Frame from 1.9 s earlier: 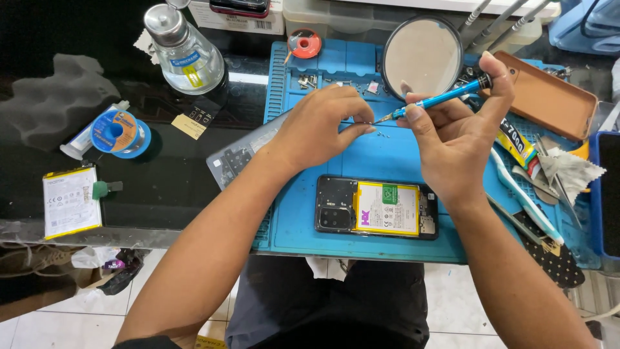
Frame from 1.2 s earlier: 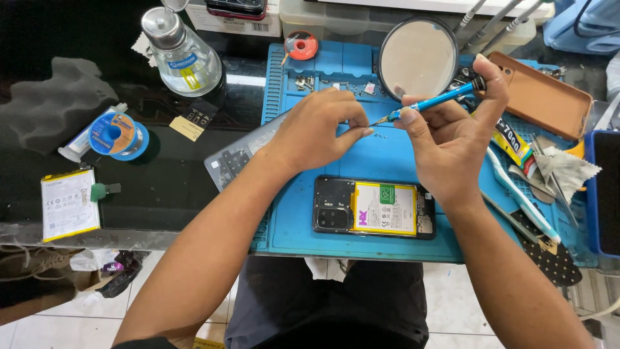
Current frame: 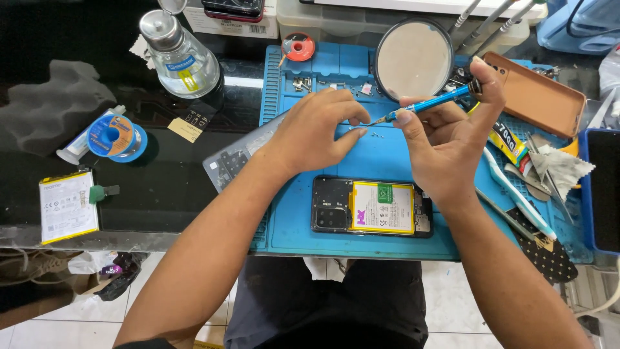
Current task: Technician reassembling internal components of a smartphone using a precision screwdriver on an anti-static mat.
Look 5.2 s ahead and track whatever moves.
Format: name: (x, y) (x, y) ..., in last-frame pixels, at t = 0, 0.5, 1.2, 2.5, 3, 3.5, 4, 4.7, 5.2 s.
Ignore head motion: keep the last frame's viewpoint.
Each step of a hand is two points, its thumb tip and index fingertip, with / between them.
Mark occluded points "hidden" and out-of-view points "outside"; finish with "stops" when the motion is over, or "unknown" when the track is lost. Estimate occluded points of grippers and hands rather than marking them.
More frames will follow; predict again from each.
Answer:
blue precision screwdriver: (426, 104) (490, 160) (467, 165) (460, 156) (460, 157) (463, 158) (486, 127) (424, 99) (485, 147)
left hand: (362, 132)/(365, 125) (357, 122)/(359, 121) (357, 122)/(357, 125) (356, 120)/(356, 125) (356, 119)/(357, 123) (355, 120)/(356, 122) (354, 120)/(355, 123) (339, 118)/(370, 107) (338, 114)/(366, 107)
right hand: (400, 111)/(470, 69) (465, 162)/(547, 135) (427, 178)/(497, 155) (433, 178)/(475, 141) (428, 172)/(486, 136) (423, 172)/(491, 140) (451, 135)/(541, 98) (399, 118)/(449, 65) (460, 153)/(532, 113)

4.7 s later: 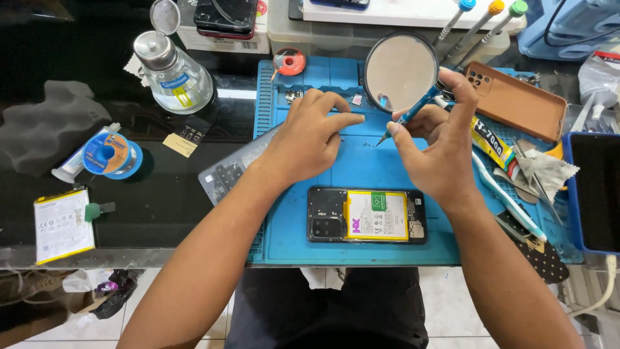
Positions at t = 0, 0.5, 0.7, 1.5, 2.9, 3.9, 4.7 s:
blue precision screwdriver: (414, 111) (474, 155) (481, 167) (478, 170) (473, 174) (430, 111) (470, 161)
right hand: (390, 128)/(435, 79) (450, 161)/(516, 122) (458, 171)/(523, 139) (450, 176)/(518, 146) (434, 184)/(511, 160) (412, 121)/(473, 71) (464, 160)/(519, 132)

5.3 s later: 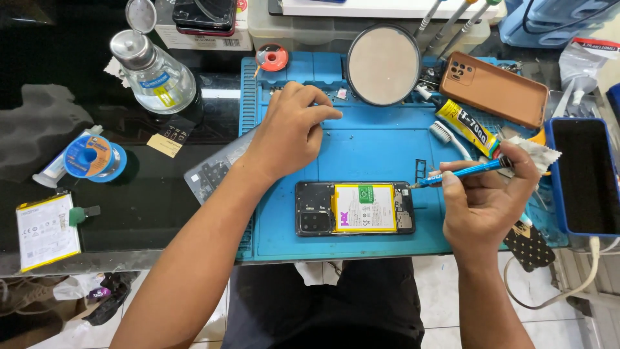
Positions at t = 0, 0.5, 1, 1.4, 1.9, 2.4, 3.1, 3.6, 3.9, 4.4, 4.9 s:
blue precision screwdriver: (460, 174) (450, 175) (436, 166) stops
right hand: (452, 173)/(499, 150) (430, 175)/(479, 150) (422, 183)/(450, 141) (411, 180)/(458, 132) (412, 184)/(445, 134) (410, 186)/(438, 147) (411, 186)/(446, 141) (407, 183)/(448, 139) (406, 186)/(449, 139) (406, 181)/(449, 141) (414, 180)/(441, 141)

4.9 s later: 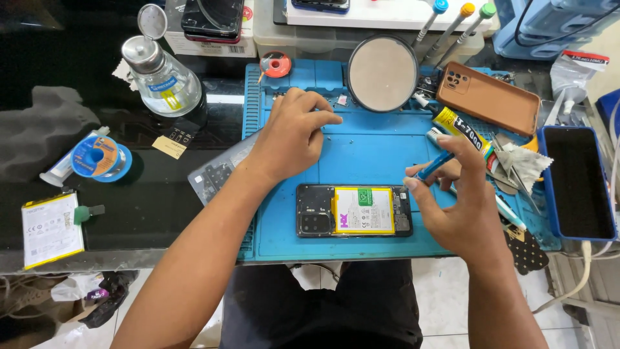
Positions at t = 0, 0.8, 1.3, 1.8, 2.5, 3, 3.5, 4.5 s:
blue precision screwdriver: (432, 167) (434, 167) (433, 168) (458, 148) (389, 97) (409, 91) (416, 102) (417, 100)
left hand: (313, 126)/(339, 123) (313, 127)/(340, 122) (314, 127)/(340, 123) (311, 123)/(338, 115) (331, 131)/(325, 123) (331, 102)/(327, 114) (342, 99)/(341, 129) (346, 108)/(357, 121)
right hand: (412, 182)/(438, 145) (411, 188)/(443, 146) (405, 183)/(444, 144) (434, 158)/(494, 106) (367, 108)/(413, 60) (389, 99)/(451, 56) (390, 105)/(470, 68) (389, 103)/(464, 72)

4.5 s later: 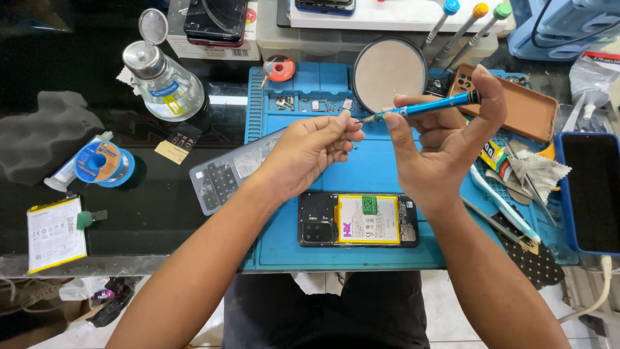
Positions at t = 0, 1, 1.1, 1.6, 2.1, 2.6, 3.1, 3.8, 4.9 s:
blue precision screwdriver: (420, 109) (413, 114) (413, 114) (419, 112) (488, 171) (464, 193) (448, 188) stops
left hand: (347, 115)/(360, 128) (359, 135)/(355, 133) (359, 134)/(355, 132) (351, 139)/(358, 123) (313, 90)/(319, 114) (304, 96)/(295, 69) (301, 93)/(295, 69) stops
right hand: (391, 111)/(472, 80) (383, 118)/(458, 86) (383, 117)/(456, 86) (392, 114)/(466, 83) (460, 168)/(578, 149) (438, 196)/(512, 172) (431, 208)/(469, 172) (423, 205)/(462, 160) (414, 204)/(468, 171)

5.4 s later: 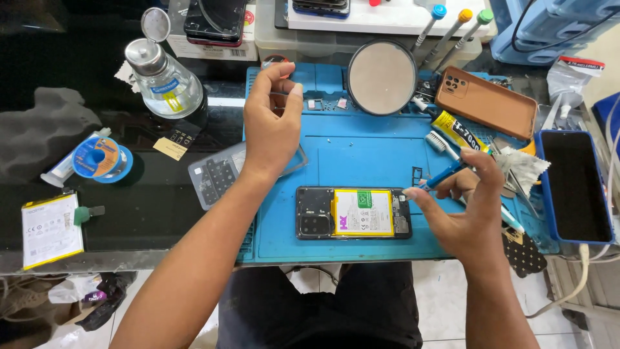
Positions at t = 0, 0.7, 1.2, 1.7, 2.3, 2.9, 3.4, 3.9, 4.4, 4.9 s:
blue precision screwdriver: (440, 177) (468, 136) (398, 109) (392, 112) (400, 115) (399, 115) (398, 117) (466, 149) (465, 187) (463, 184)
tiny screw: (351, 146) (351, 146) (351, 146) (351, 146) (355, 149) (354, 149) (354, 150) (407, 174) (414, 205) (415, 206)
left hand: (297, 88)/(295, 68) (315, 129)/(338, 127) (320, 148)/(348, 145) (320, 147)/(347, 145) (357, 156)/(349, 148) (357, 157)/(348, 150) (355, 158)/(347, 151) (341, 142)/(338, 141) (343, 138)/(343, 129) (347, 127)/(345, 122)
right hand: (411, 196)/(462, 160) (438, 145)/(517, 104) (372, 124)/(422, 71) (366, 129)/(411, 74) (377, 126)/(430, 72) (375, 127)/(426, 74) (375, 127)/(427, 74) (438, 154)/(519, 112) (439, 189)/(511, 163) (435, 188)/(505, 157)

